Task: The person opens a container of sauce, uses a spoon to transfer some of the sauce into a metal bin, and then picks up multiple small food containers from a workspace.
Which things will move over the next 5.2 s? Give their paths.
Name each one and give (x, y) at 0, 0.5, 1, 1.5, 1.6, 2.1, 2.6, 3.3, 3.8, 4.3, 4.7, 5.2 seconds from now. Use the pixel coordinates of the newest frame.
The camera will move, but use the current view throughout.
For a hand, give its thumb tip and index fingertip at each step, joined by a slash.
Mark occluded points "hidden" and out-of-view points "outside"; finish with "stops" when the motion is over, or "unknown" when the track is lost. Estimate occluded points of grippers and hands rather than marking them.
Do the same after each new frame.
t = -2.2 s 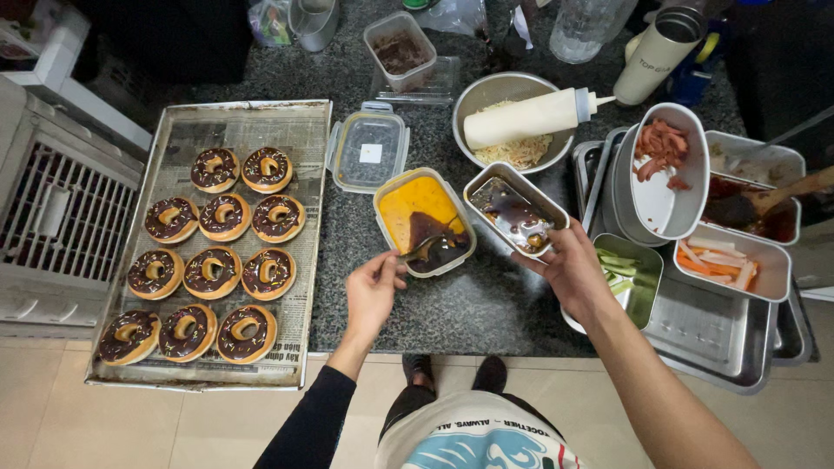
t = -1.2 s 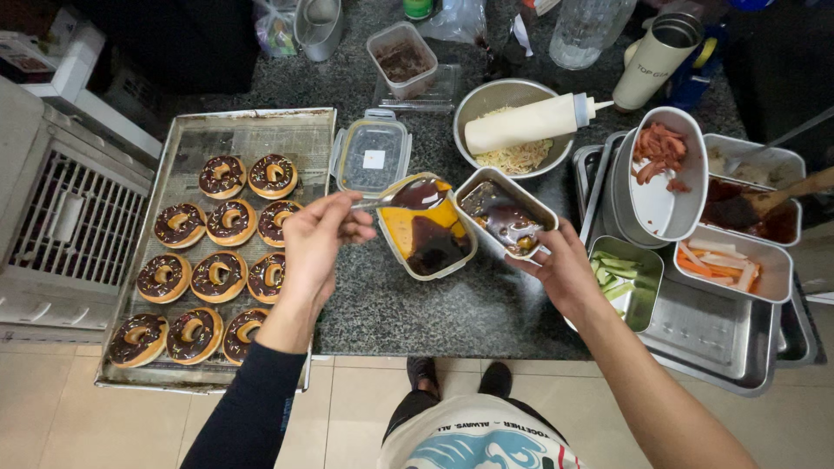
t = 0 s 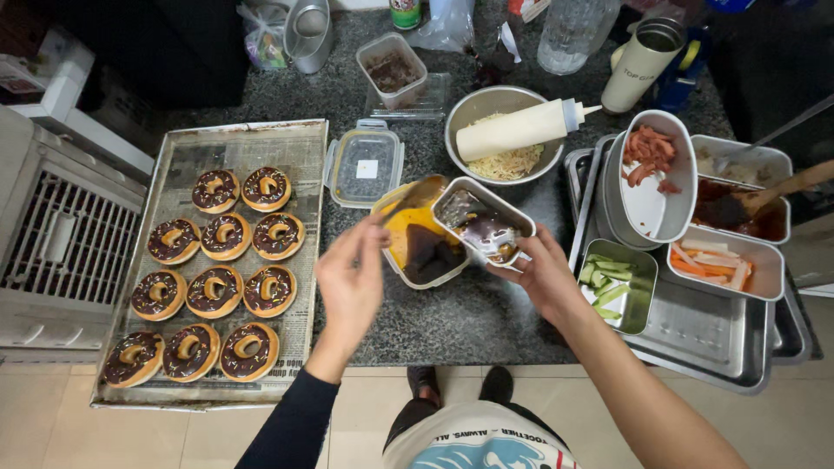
metal spoon: (401, 205) (411, 264) (402, 257) (383, 213) (391, 204) (441, 200) (415, 205) (415, 266) (390, 248) (403, 209) (436, 201) (381, 194)
rectangular metal bin of dark sauce: (483, 223) (500, 218) (500, 218) (491, 219) (488, 221) (477, 223) (481, 221) (498, 220) (499, 218) (477, 225) (472, 223) (471, 217)
left hand: (373, 233)/(377, 218) (388, 269)/(394, 263) (368, 264)/(380, 259) (338, 219)/(355, 214) (347, 210)/(363, 205) (417, 231)/(422, 212) (387, 238)/(392, 219) (387, 272)/(399, 268) (353, 256)/(367, 249) (365, 213)/(379, 207) (411, 239)/(417, 218) (352, 221)/(357, 206)
right hand: (519, 240)/(513, 224) (535, 235)/(530, 220) (536, 235)/(531, 220) (526, 234)/(522, 222) (523, 235)/(519, 221) (511, 237)/(507, 223) (517, 237)/(511, 220) (531, 237)/(528, 222) (533, 235)/(529, 222) (511, 241)/(507, 226) (507, 238)/(502, 223) (502, 239)/(500, 222)

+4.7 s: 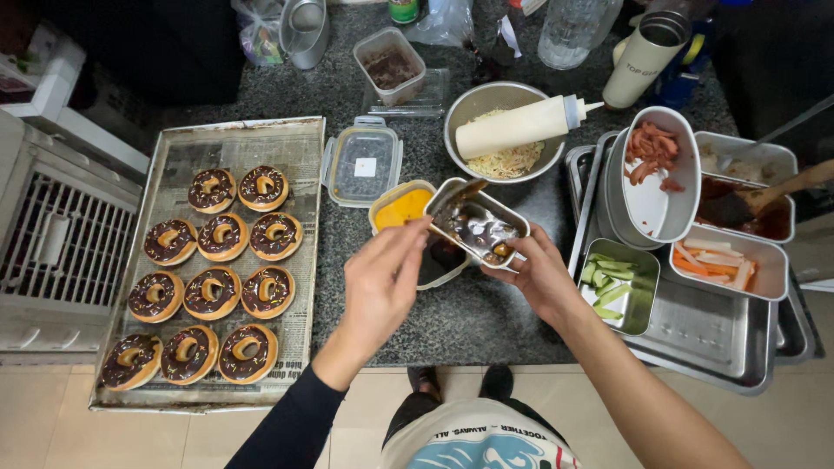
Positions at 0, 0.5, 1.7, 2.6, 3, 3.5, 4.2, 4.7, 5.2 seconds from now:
metal spoon: (443, 205) (385, 197) (423, 251) (417, 265) (396, 253) (432, 209) (438, 204) (417, 265) (409, 267)
rectangular metal bin of dark sauce: (477, 224) (476, 217) (505, 214) (511, 207) (506, 209) (490, 215) (492, 213) (499, 213) (503, 213)
left hand: (417, 244)/(424, 222) (356, 225)/(360, 210) (404, 269)/(417, 254) (386, 281)/(396, 273) (361, 265)/(372, 258) (400, 218)/(411, 210) (418, 245)/(419, 227) (400, 281)/(404, 274) (376, 276)/(387, 270)
right hand: (513, 239)/(508, 224) (508, 239)/(506, 222) (542, 236)/(538, 218) (548, 222)/(539, 207) (543, 224)/(536, 209) (526, 229)/(518, 213) (530, 229)/(521, 209) (537, 228)/(530, 211) (540, 228)/(533, 214)

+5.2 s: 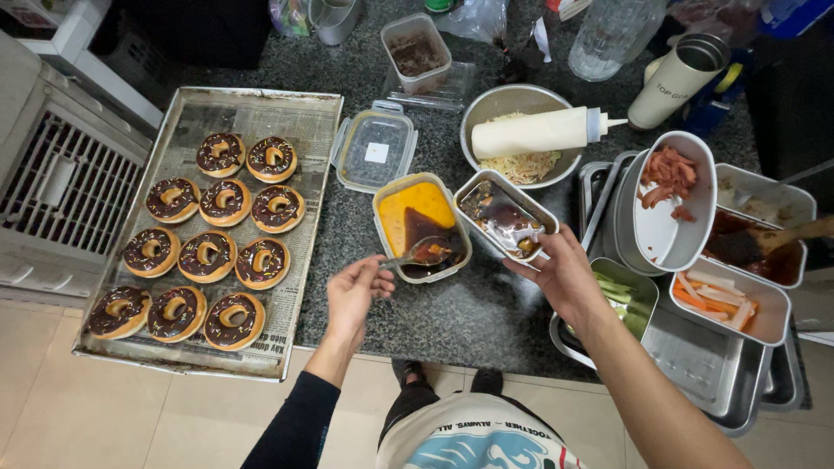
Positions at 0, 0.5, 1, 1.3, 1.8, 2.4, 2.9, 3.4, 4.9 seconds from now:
metal spoon: (405, 258) (389, 241) (426, 203) (462, 201) (409, 213) (417, 261) (414, 259) (386, 239) (592, 200)
rectangular metal bin of dark sauce: (506, 218) (505, 216) (482, 222) (483, 223) (493, 222) (502, 218) (507, 218) (502, 216) (656, 247)
left hand: (372, 262)/(383, 258) (348, 246)/(362, 240) (389, 204)/(404, 196) (429, 238)/(437, 219) (383, 243)/(388, 226) (396, 271)/(401, 264) (381, 266)/(393, 262) (345, 245)/(358, 238) (505, 126)/(499, 92)
right hand: (540, 237)/(536, 223) (539, 237)/(533, 222) (520, 239)/(514, 223) (520, 238)/(514, 225) (529, 240)/(523, 225) (536, 239)/(529, 221) (541, 238)/(536, 223) (537, 237)/(532, 220) (714, 295)/(710, 254)

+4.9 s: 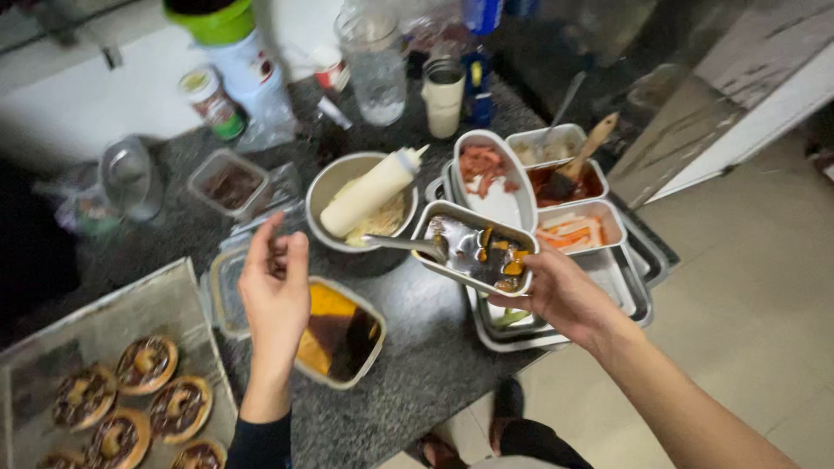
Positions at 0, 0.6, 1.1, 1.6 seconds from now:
metal spoon: (410, 244) (609, 169) (655, 140) (647, 128)
rectangular metal bin of dark sauce: (474, 249) (678, 191) (720, 165) (707, 155)
left hand: (302, 236)/(282, 213) (545, 138)/(543, 133) (549, 131)/(552, 126) (542, 128)/(548, 121)
right hand: (527, 261)/(509, 231) (734, 210)/(704, 192) (772, 183)/(748, 169) (757, 173)/(733, 159)

